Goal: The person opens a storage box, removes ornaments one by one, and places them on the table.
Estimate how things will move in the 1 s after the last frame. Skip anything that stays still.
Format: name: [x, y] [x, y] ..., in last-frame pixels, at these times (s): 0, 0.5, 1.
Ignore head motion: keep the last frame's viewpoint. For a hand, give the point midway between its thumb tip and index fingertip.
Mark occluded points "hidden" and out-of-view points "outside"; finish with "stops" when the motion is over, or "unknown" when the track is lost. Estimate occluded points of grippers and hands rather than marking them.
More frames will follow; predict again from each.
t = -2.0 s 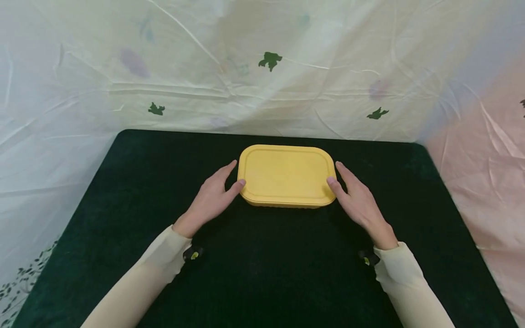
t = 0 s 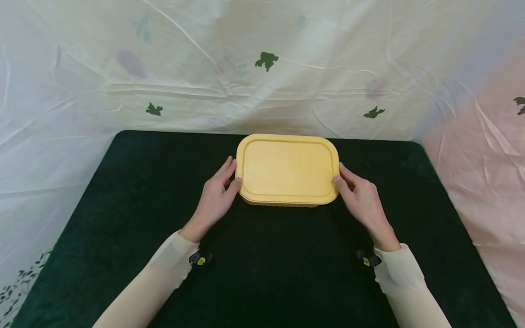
yellow plastic lid: [288, 168] [285, 165] [278, 162]
left hand: [240, 167] [232, 164] [220, 161]

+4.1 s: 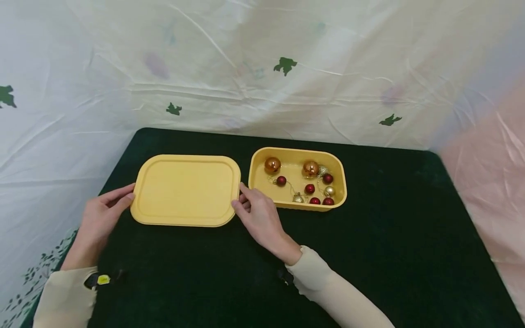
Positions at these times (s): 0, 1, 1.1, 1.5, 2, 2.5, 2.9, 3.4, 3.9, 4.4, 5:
left hand: [137, 188] [144, 191] [145, 192] [145, 195] [143, 185] [169, 172] [200, 171] [243, 174] unknown
right hand: [236, 194] [228, 208] [229, 208] [228, 207] [230, 203] [241, 208] [259, 203] [277, 185] [280, 178] stops

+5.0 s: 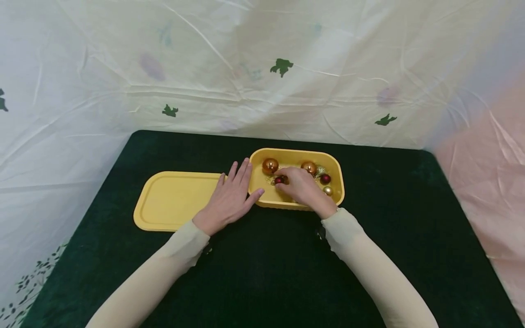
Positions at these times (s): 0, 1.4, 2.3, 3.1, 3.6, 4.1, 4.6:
small red ball ornament: [279, 180] [303, 180] [342, 188] [363, 194] [361, 195] [357, 196] [356, 198]
right hand: [276, 180] [302, 179] [342, 187] [364, 193] [361, 193] [357, 195] [355, 196]

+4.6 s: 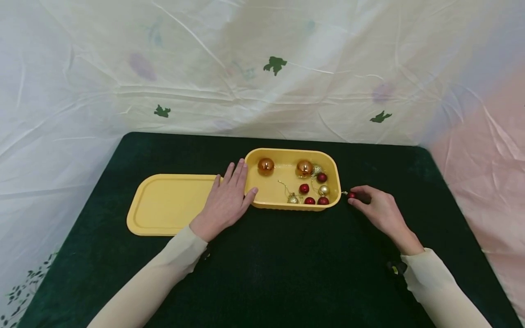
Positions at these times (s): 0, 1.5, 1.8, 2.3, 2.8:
right hand: [351, 194] [315, 180] [296, 173] [270, 168] [262, 164]

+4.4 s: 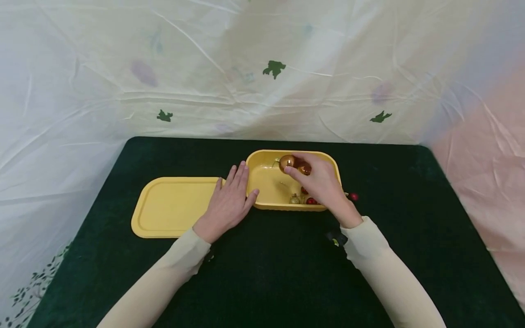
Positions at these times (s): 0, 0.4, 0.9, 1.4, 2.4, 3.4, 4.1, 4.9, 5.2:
large copper ball ornament: [288, 164] [301, 166] [315, 168] [336, 171] [373, 180] [375, 190] [372, 195] stops
right hand: [288, 162] [302, 163] [318, 166] [340, 167] [378, 176] [379, 186] [374, 191] [382, 185] [371, 181]

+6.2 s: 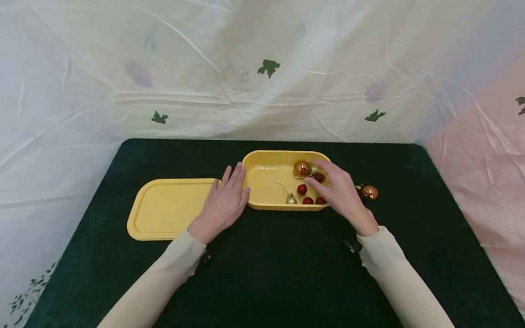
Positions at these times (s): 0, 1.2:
right hand: [307, 171] [297, 171]

